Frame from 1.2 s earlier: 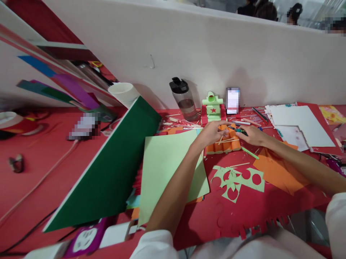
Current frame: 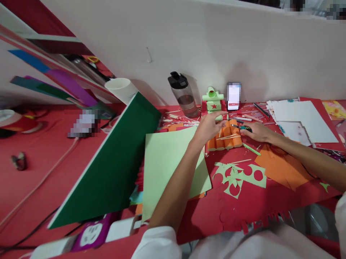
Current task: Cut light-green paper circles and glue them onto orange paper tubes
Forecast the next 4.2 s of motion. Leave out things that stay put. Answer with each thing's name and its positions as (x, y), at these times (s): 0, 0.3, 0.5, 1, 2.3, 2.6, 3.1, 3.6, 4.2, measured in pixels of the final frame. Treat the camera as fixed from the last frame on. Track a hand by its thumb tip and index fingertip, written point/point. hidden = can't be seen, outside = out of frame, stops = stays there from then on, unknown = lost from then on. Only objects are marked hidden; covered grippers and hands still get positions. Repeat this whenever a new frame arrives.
green-handled cutting pliers: (244, 128) (252, 131) (258, 142) (258, 148) (263, 153) stops
thin wooden stick: (225, 122) hidden hidden hidden (228, 123) (228, 125) (229, 125) stops
thin wooden stick: (229, 137) (229, 137) (229, 137) (231, 135) (228, 125) (228, 127) (230, 127) (231, 127) (231, 124)
left hand: (225, 122)/(230, 115) (218, 125)/(224, 122) (211, 126)/(218, 125) (226, 134)/(227, 137) (233, 116)/(226, 118) (234, 118)/(227, 118) (234, 121)/(228, 122) (236, 122)/(229, 122) (239, 125)/(231, 127)
right hand: (239, 131)/(239, 128) (249, 137)/(251, 131) (258, 146)/(260, 140) (259, 151)/(262, 144) (227, 132)/(229, 131) (227, 134)/(229, 134) (227, 134)/(229, 135) (228, 133)/(231, 136) (234, 121)/(233, 120)

